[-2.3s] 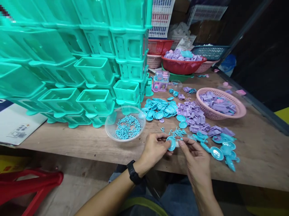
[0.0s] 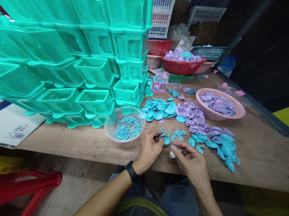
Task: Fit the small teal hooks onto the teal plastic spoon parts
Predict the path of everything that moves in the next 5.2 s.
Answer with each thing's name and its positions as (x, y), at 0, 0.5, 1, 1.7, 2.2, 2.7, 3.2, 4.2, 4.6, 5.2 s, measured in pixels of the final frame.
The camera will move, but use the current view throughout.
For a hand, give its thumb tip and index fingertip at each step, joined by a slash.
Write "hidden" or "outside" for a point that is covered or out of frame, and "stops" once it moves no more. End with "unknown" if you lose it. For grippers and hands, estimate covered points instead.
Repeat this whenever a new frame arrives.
teal plastic spoon part: (166, 140) (168, 142) (169, 140) (194, 149) (211, 155) hidden hidden hidden hidden hidden
teal plastic spoon part: (181, 119) (181, 119) (181, 119) (181, 119) hidden hidden hidden (180, 150) (178, 149) (194, 148)
small teal hook: hidden hidden hidden hidden hidden hidden (189, 140) (181, 141) (179, 141) (196, 141)
left hand: (163, 138)/(165, 135) (164, 141)/(168, 140) (165, 141)/(169, 141) (169, 145)/(172, 149) (179, 120)/(179, 120) (177, 122)/(178, 121) (176, 123)/(181, 122) (176, 144)/(181, 144) (173, 145)/(178, 146) (184, 139)/(183, 143)
right hand: (171, 147)/(172, 144) (172, 143)/(171, 142) (172, 141)/(172, 141) (175, 144)/(172, 146) (213, 150)/(210, 151) (181, 137)/(177, 139) (191, 141)/(188, 138) (181, 141)/(180, 140) (180, 142)/(178, 142) (199, 143)/(198, 144)

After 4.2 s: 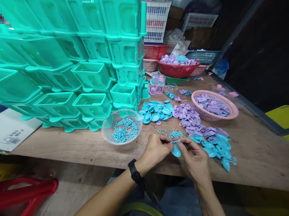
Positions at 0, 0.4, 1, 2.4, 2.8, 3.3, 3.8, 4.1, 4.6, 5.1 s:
teal plastic spoon part: (176, 151) (174, 150) (190, 149) hidden hidden hidden hidden hidden hidden hidden
teal plastic spoon part: hidden hidden hidden (162, 141) (166, 146) (166, 144) (167, 143) (165, 141) (176, 148) hidden
small teal hook: (177, 142) (175, 142) (192, 142) hidden hidden hidden hidden hidden hidden hidden
left hand: (172, 145)/(177, 145) (170, 146)/(175, 148) (180, 140)/(180, 144) (158, 139)/(162, 137) (164, 142)/(168, 140) (162, 141)/(167, 140) (162, 140)/(166, 139) (161, 141)/(166, 143) (171, 139)/(171, 139) (153, 124)/(156, 120)
right hand: (178, 142)/(177, 141) (177, 143)/(175, 143) (195, 144)/(194, 145) (174, 140)/(172, 142) (170, 140)/(170, 140) (168, 142)/(168, 141) (169, 141)/(168, 141) (168, 141)/(168, 142) (178, 144)/(177, 145) (172, 142)/(169, 141)

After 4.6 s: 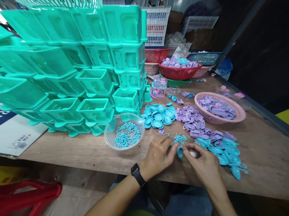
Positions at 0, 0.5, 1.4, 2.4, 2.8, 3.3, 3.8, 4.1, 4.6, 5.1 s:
teal plastic spoon part: hidden hidden (167, 130) (173, 151) (173, 154) (173, 158) hidden hidden hidden hidden
teal plastic spoon part: hidden hidden hidden (162, 133) (162, 133) (162, 133) (162, 133) (162, 134) (162, 148) (167, 152)
small teal hook: hidden hidden (183, 148) (177, 144) (176, 146) (174, 151) hidden hidden hidden hidden
left hand: (175, 144)/(175, 143) (156, 128)/(159, 124) (161, 128)/(164, 128) (170, 147)/(173, 151) (170, 149)/(172, 153) (169, 153)/(172, 158) (158, 133)/(157, 131) (156, 134)/(160, 132) (158, 146)/(162, 145) (164, 148)/(167, 146)
right hand: (181, 149)/(181, 150) (176, 146)/(173, 145) (183, 149)/(183, 148) (177, 146)/(177, 144) (177, 147)/(176, 145) (176, 151)/(172, 151) (217, 145)/(216, 145) (196, 146)/(191, 143) (171, 148)/(169, 149) (177, 148)/(177, 146)

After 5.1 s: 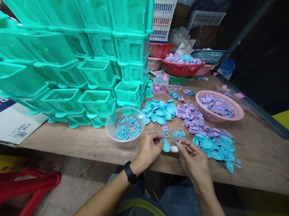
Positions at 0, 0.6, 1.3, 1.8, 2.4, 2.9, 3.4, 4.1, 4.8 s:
teal plastic spoon part: (166, 146) (167, 149) (167, 148) (185, 148) hidden hidden hidden hidden hidden
small teal hook: (179, 142) (171, 141) (170, 143) hidden hidden hidden hidden hidden hidden
left hand: (163, 143)/(166, 141) (165, 143)/(170, 142) (163, 145)/(171, 143) (165, 131)/(167, 129) (159, 125)/(163, 124) (160, 136)/(162, 134) (160, 138)/(164, 137) stops
right hand: (176, 143)/(175, 141) (170, 143)/(169, 142) (170, 144)/(166, 145) (189, 143)/(187, 144) (168, 136)/(165, 136) (171, 138)/(170, 138) (170, 138)/(168, 139) (172, 137)/(169, 137) (168, 137)/(165, 134)

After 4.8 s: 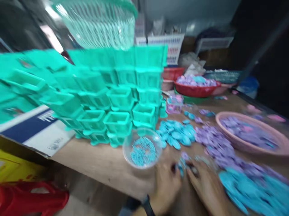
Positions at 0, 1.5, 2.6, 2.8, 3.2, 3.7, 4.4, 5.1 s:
teal plastic spoon part: (181, 170) (179, 169) (189, 186) (189, 183) (187, 175) (185, 171) (198, 182) hidden
small teal hook: hidden hidden (186, 166) (187, 166) (197, 171) (187, 167) hidden hidden
left hand: (177, 164)/(181, 165) (178, 165)/(181, 165) (198, 179)/(190, 176) (196, 175)/(189, 174) (186, 171)/(187, 168) (183, 170)/(191, 170) (196, 182)/(198, 184) (172, 150)/(175, 151)
right hand: (187, 165)/(183, 161) (186, 155)/(187, 154) (188, 170)/(188, 170) (191, 171)/(186, 165) (197, 171)/(194, 171) (190, 172)/(187, 175) (201, 180)/(199, 182) (187, 166)/(183, 164)

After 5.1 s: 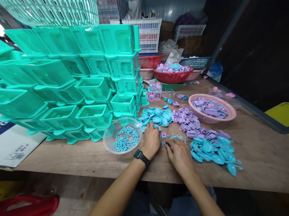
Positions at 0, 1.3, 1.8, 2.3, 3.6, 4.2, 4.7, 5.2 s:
teal plastic spoon part: hidden (163, 137) (165, 143) hidden hidden hidden hidden hidden
small teal hook: hidden (174, 145) (168, 143) hidden hidden hidden hidden hidden
left hand: (155, 133)/(158, 134) (159, 138)/(163, 136) (164, 144)/(168, 143) (166, 148)/(169, 152) unknown
right hand: (168, 145)/(164, 143) (175, 147)/(174, 148) (169, 145)/(169, 147) (171, 146)/(169, 148) unknown

